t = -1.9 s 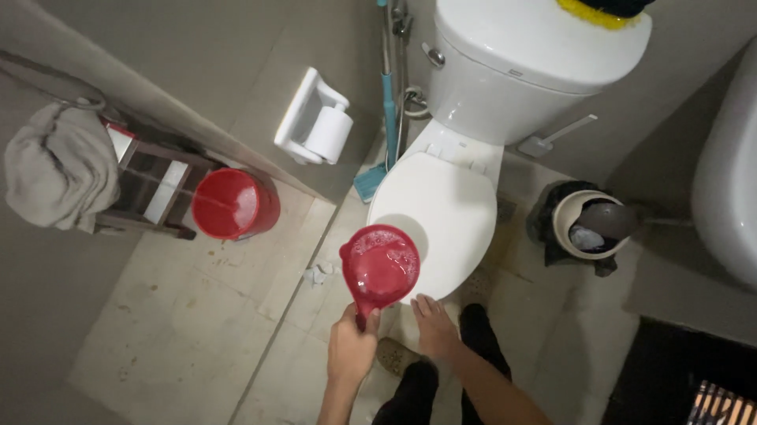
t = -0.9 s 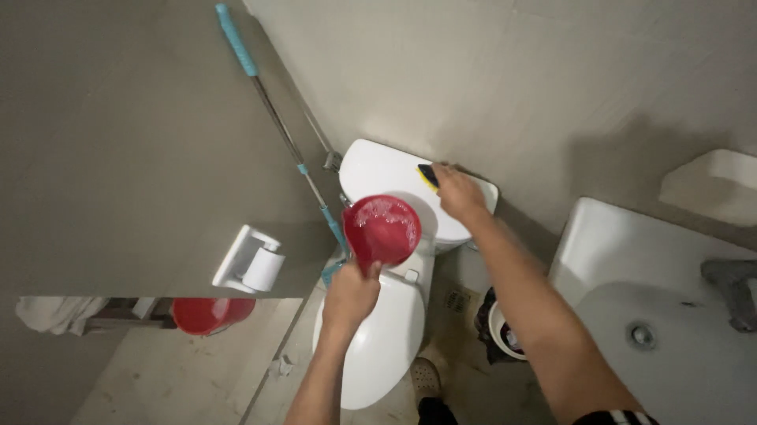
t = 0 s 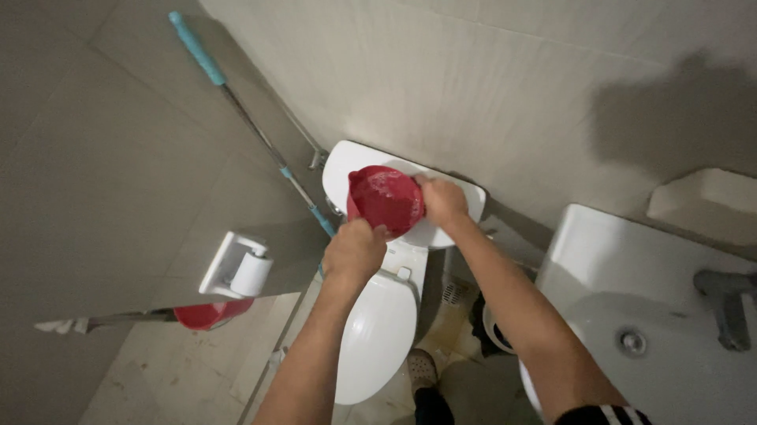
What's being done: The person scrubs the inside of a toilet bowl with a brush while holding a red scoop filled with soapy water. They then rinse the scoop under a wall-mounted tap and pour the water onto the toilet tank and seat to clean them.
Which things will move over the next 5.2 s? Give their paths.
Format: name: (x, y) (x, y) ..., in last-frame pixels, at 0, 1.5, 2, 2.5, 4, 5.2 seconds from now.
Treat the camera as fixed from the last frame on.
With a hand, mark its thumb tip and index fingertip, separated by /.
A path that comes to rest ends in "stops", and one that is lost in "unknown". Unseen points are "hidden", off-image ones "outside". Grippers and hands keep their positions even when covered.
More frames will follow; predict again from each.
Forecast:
red plastic water scoop: (386, 202) (384, 184) (340, 193) (318, 186) (314, 193) (403, 200)
black and yellow scrub brush: hidden (460, 187) (415, 179) (379, 152) (403, 190) (472, 215)
left hand: (383, 230)/(371, 244) (381, 206)/(367, 216) (341, 216)/(329, 228) (325, 211)/(312, 221) (321, 220)/(310, 229) (392, 227)/(386, 226)
right hand: (429, 197)/(424, 184) (458, 201)/(469, 182) (415, 191)/(420, 177) (380, 163)/(385, 150) (400, 201)/(408, 188) (475, 225)/(487, 207)

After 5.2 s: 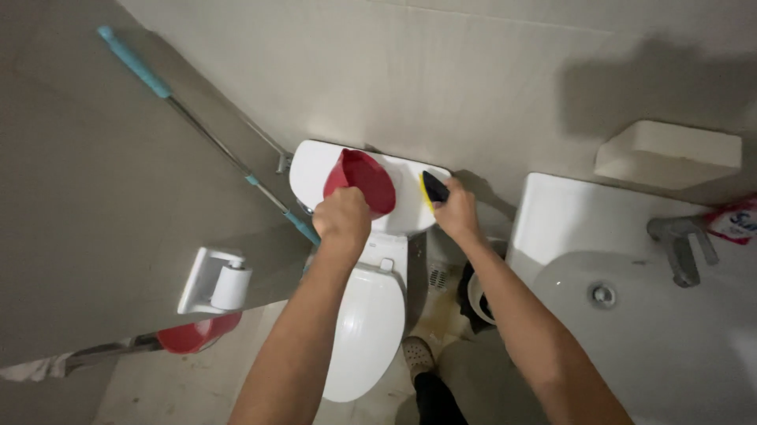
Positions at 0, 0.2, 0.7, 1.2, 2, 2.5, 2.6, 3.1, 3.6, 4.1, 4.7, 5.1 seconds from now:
red plastic water scoop: (362, 184) (368, 183) (372, 160) (348, 150) (286, 185) (319, 177) (331, 174) (355, 161) (367, 164) (448, 186) (466, 207) (323, 260)
black and yellow scrub brush: (435, 191) (433, 187) (420, 173) (398, 164) (399, 166) (429, 166) (437, 168) (436, 177) (429, 184) (530, 185) (576, 204) (540, 239)
left hand: (354, 211)/(349, 212) (366, 206)/(355, 211) (368, 193)/(354, 197) (339, 179)/(329, 184) (291, 215)/(288, 214) (321, 209)/(321, 205) (330, 200)/(327, 194) (363, 196)/(357, 169) (364, 216)/(351, 180) (439, 231)/(430, 213) (457, 256)/(441, 232) (322, 321)/(326, 304)
right hand: (438, 200)/(447, 182) (434, 197)/(438, 179) (427, 179)/(425, 173) (404, 180)/(398, 170) (411, 178)/(414, 173) (432, 179)/(437, 175) (438, 181)/(442, 177) (436, 193)/(441, 187) (425, 200)/(426, 193) (515, 193)/(521, 178) (537, 211)/(529, 179) (350, 292)/(340, 302)

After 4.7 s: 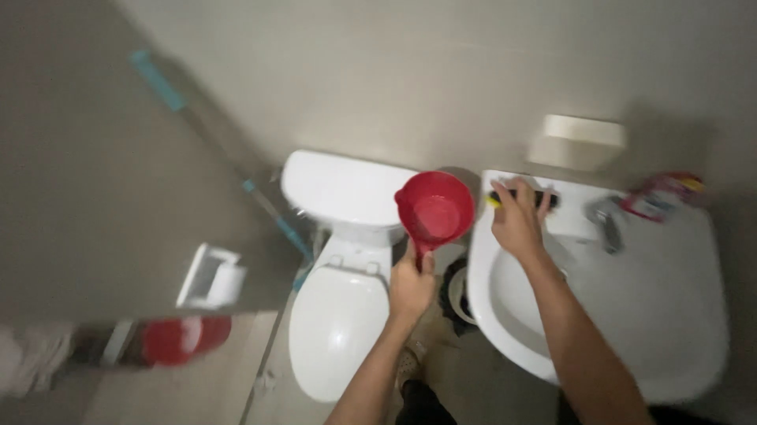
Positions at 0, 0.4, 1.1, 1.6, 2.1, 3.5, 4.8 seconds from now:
red plastic water scoop: (435, 209) (302, 257) outside outside (1, 360) outside outside
black and yellow scrub brush: (522, 199) (567, 169) stops
left hand: (426, 254)/(413, 233) (297, 313)/(303, 298) outside outside (30, 383)/(38, 379) outside outside
right hand: (501, 217)/(493, 188) (327, 289)/(317, 300) outside outside outside/(13, 394) outside (16, 342)/(24, 345)

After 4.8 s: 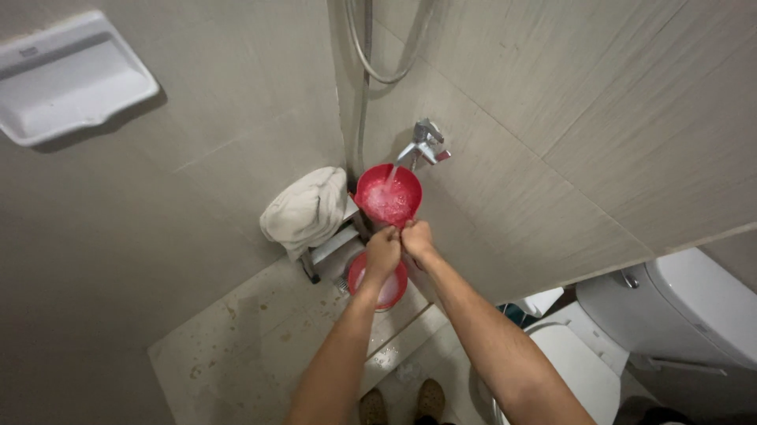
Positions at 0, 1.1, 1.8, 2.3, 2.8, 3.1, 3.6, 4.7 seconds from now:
red plastic water scoop: (388, 196) (410, 201) (406, 201) (405, 201) (406, 199) (407, 195) (424, 212) outside
left hand: (394, 235)/(400, 236) (441, 144)/(437, 120) (403, 165)/(394, 148) (395, 165)/(390, 152) (392, 165)/(393, 157) (384, 172)/(384, 164) (391, 199)/(378, 184) outside
right hand: (407, 225)/(402, 230) (428, 221)/(426, 227) (424, 222)/(422, 229) (424, 220)/(420, 226) (425, 220)/(421, 227) (427, 217)/(423, 226) (448, 247)/(444, 251) outside

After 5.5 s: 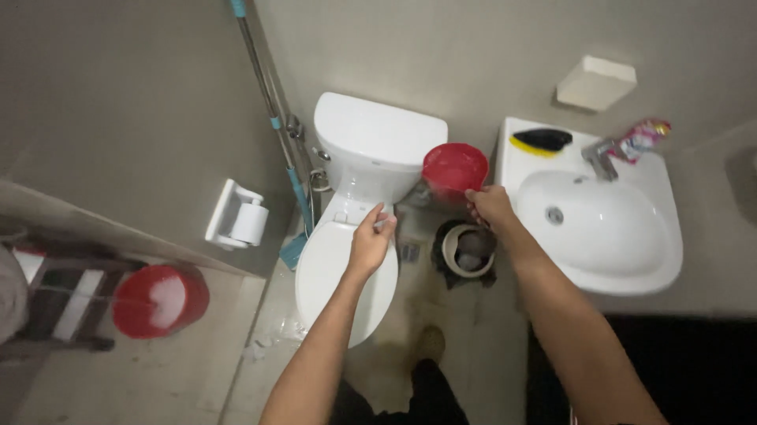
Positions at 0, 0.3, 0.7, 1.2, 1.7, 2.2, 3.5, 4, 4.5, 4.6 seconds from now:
red plastic water scoop: (455, 172) (472, 139) (482, 123) (483, 128) (467, 133) (430, 136) (374, 125) (411, 185) (420, 247) (417, 253)
left hand: (393, 220)/(382, 205) (440, 183)/(422, 173) (477, 181)/(459, 173) (475, 187)/(457, 183) (458, 189)/(445, 186) (417, 196)/(410, 197) (354, 218)/(347, 214) (412, 245)/(404, 242) (433, 287)/(424, 279) (430, 287)/(419, 284)
right hand: (468, 192)/(471, 203) (486, 148)/(491, 161) (494, 128)/(504, 137) (498, 130)/(508, 139) (484, 132)/(494, 140) (446, 132)/(454, 140) (397, 135)/(402, 147) (440, 197)/(443, 204) (442, 252)/(446, 258) (439, 259)/(440, 259)

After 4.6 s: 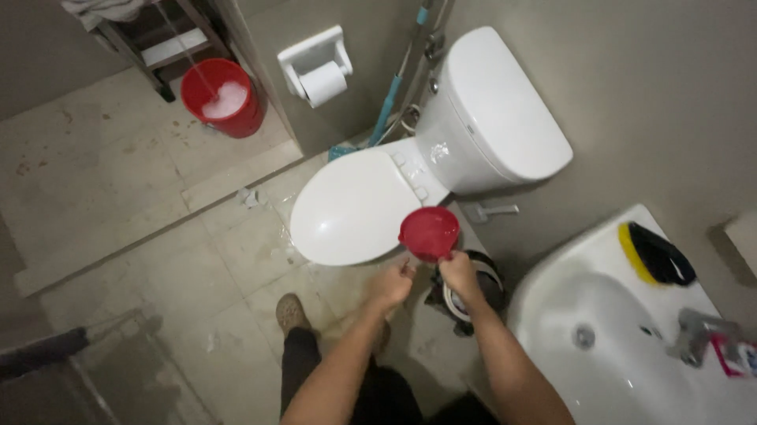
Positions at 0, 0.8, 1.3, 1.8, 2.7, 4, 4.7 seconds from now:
red plastic water scoop: (429, 234) (411, 214) (404, 215) (393, 239) (341, 187) (46, 32) outside
left hand: (412, 269)/(405, 258) (362, 258)/(360, 251) (348, 261)/(346, 254) (336, 276)/(334, 267) (294, 297)/(293, 289) (94, 87)/(112, 100) outside
right hand: (443, 257)/(444, 259) (418, 229)/(421, 233) (410, 233)/(412, 237) (392, 266)/(399, 266) (346, 234)/(349, 214) (60, 100)/(55, 81) outside

